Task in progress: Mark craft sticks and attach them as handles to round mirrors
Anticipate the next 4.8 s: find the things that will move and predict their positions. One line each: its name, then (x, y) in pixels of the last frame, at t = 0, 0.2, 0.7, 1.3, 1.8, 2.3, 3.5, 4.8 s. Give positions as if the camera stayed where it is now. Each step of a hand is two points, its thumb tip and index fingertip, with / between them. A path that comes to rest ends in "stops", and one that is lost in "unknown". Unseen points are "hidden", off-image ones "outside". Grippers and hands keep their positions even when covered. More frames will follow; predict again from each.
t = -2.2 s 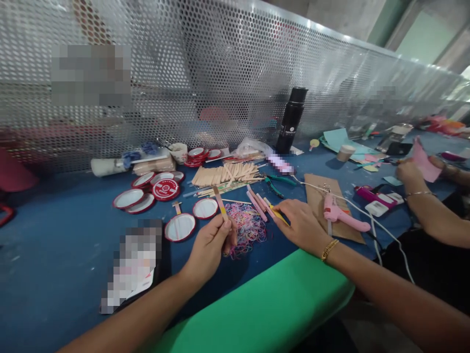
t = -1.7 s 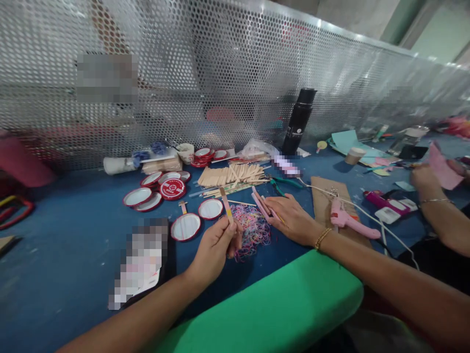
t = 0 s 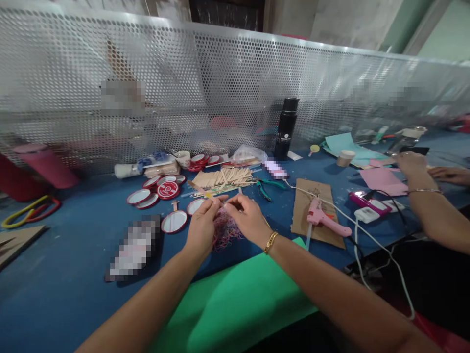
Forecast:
flat craft stick with yellow mark: (218, 201) (214, 195) (215, 199) (214, 201) (219, 202) (222, 204) (226, 210) (230, 213)
pink hot glue gun: (320, 217) (320, 217) (320, 217) (320, 217) (320, 217) (320, 217) (327, 202) (270, 235)
left hand: (224, 200)/(227, 199) (228, 203)/(230, 201) (216, 196)/(217, 194) (213, 195)/(212, 195) (220, 198)/(218, 196) (224, 203)/(224, 202) (226, 204)/(226, 204) (230, 208)/(229, 209)
right hand: (225, 204)/(226, 208) (222, 209)/(224, 215) (220, 210)/(227, 220) (222, 209)/(228, 218) (228, 206)/(231, 212) (259, 207)/(256, 207) (314, 213)/(309, 205) (276, 242)/(259, 247)

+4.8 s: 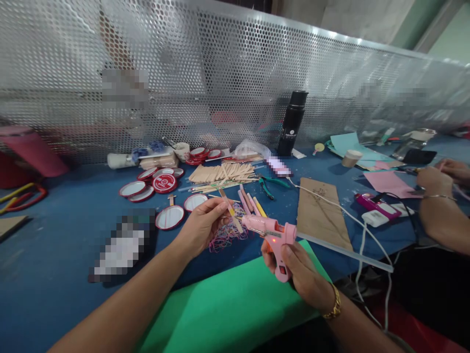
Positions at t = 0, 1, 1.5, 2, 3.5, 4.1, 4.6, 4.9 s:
flat craft stick with yellow mark: (231, 211) (231, 211) (229, 210) (228, 209) (224, 205) (218, 200) (221, 202) (222, 203)
pink hot glue gun: (274, 236) (273, 235) (273, 235) (272, 236) (271, 237) (273, 237) (311, 214) (311, 218)
left hand: (231, 205)/(229, 206) (230, 205)/(228, 206) (228, 204)/(228, 204) (228, 201)/(226, 201) (225, 197)/(221, 199) (212, 192)/(213, 190) (217, 191)/(216, 191) (220, 197)/(220, 195)
right hand: (281, 244)/(261, 249) (280, 243)/(265, 256) (278, 243)/(266, 259) (278, 245)/(267, 261) (277, 247)/(267, 262) (277, 245)/(267, 256) (321, 221)/(314, 210) (320, 223)/(315, 213)

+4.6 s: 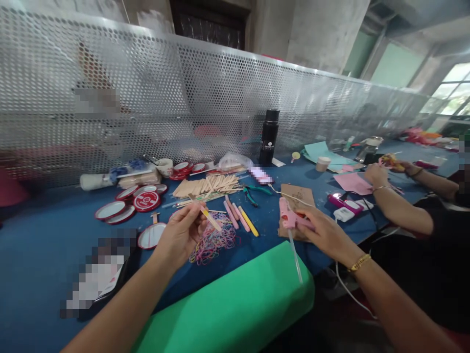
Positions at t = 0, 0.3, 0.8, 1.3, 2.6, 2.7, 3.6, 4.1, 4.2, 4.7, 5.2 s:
flat craft stick with yellow mark: (207, 215) (208, 216) (139, 189) (136, 190) (189, 205) (188, 203) (195, 210) (200, 213) stops
round red-rimmed mirror: (181, 219) (181, 219) (181, 219) (178, 222) (227, 218) (226, 222) (219, 226) (220, 231) stops
left hand: (203, 205)/(202, 205) (206, 210)/(206, 209) (129, 178)/(128, 186) (123, 179)/(124, 185) (190, 201)/(188, 204) (189, 200)/(187, 203) (195, 206)/(195, 207) (200, 208)/(199, 211) (201, 209)/(200, 211) (204, 211)/(204, 212) (205, 211)/(204, 213)
right hand: (300, 223)/(294, 213) (300, 225)/(296, 217) (242, 225)/(241, 213) (174, 229)/(187, 212) (222, 234)/(235, 202) (221, 238)/(234, 205) (219, 241)/(228, 202) (223, 246)/(226, 211) (222, 247)/(225, 212) stops

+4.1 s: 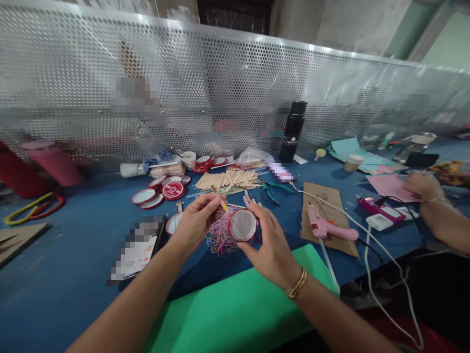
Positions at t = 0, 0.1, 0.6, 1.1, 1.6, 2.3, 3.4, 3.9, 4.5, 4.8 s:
flat craft stick with yellow mark: (222, 204) (223, 204) (226, 205) (226, 204) (227, 205) (229, 206) (239, 197) (238, 198) (250, 204) (253, 207)
left hand: (223, 200)/(221, 202) (224, 200)/(222, 202) (227, 202)/(226, 203) (229, 203)/(226, 205) (229, 203)/(227, 205) (230, 204)/(228, 207) (251, 218)/(246, 215) (246, 217)/(241, 219) (249, 223)/(247, 221) (251, 226)/(249, 224)
right hand: (242, 239)/(248, 204) (242, 240)/(247, 205) (239, 243)/(244, 207) (239, 242)/(244, 207) (240, 243)/(244, 207) (238, 242)/(242, 209) (244, 233)/(251, 202) (240, 235)/(249, 205) (257, 214)/(253, 210) (256, 215)/(251, 215)

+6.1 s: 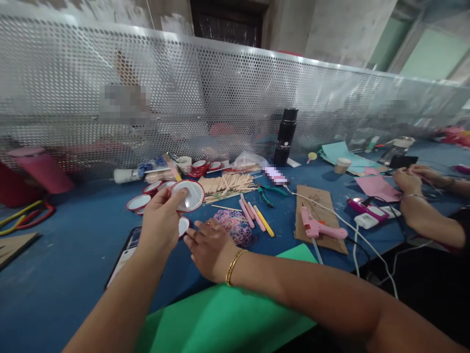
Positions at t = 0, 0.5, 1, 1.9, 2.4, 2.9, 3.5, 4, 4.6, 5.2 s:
flat craft stick with yellow mark: (174, 170) (194, 179) (201, 204) (202, 228) stops
round red-rimmed mirror: (188, 195) (200, 203) (201, 226) (206, 249) stops
pile of colorful rubber bands: (231, 227) (239, 215) (241, 216) stops
thin wooden stick: hidden hidden hidden hidden hidden hidden hidden (218, 182) (265, 233) (254, 229)
left hand: (192, 190)/(184, 187) (207, 197)/(198, 198) (206, 219)/(199, 211) (202, 241)/(197, 234) unknown
right hand: (189, 252)/(186, 236) (223, 225)/(219, 218) (223, 238)/(215, 229) (252, 242)/(250, 237) (230, 263)/(225, 259) (265, 222)/(254, 228) (222, 205)/(222, 200) (220, 188)/(217, 185) (254, 235)/(262, 238) (260, 202)/(268, 196)

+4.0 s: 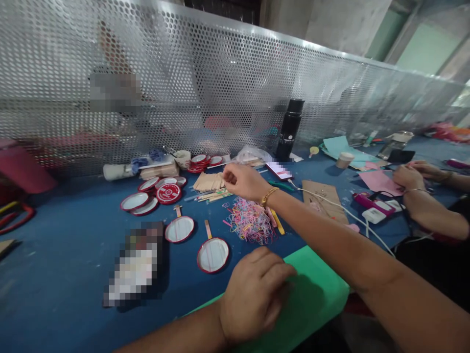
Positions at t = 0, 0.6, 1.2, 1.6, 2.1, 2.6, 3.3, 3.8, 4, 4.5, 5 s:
thin wooden stick: (223, 178) (281, 233) (267, 228) (266, 227) (273, 231) (270, 230) (270, 231) (267, 232) (265, 233) (264, 229) (263, 229)
green-handled cutting pliers: (281, 186) (281, 186) (281, 186) (272, 180) (313, 243) (308, 259) (300, 256) (297, 255) (295, 255) (290, 253) (291, 253)
left hand: (291, 287)/(299, 280) (267, 248)/(270, 245) (268, 240)/(270, 253) (267, 238)/(269, 254) (265, 238)/(266, 245) (263, 236)/(267, 243) (263, 238)/(270, 243) (266, 238)/(269, 240) (265, 237)/(266, 241) (263, 234)/(263, 245) (262, 234)/(263, 246)
right hand: (226, 184)/(223, 181) (273, 236)/(279, 238) (265, 199)/(272, 192) (268, 185)/(274, 188) (349, 249)/(308, 252) (325, 310)/(295, 266) (310, 299)/(289, 264) (306, 296)/(290, 238) (304, 295)/(282, 236) (302, 295)/(275, 240) (299, 292)/(275, 239)

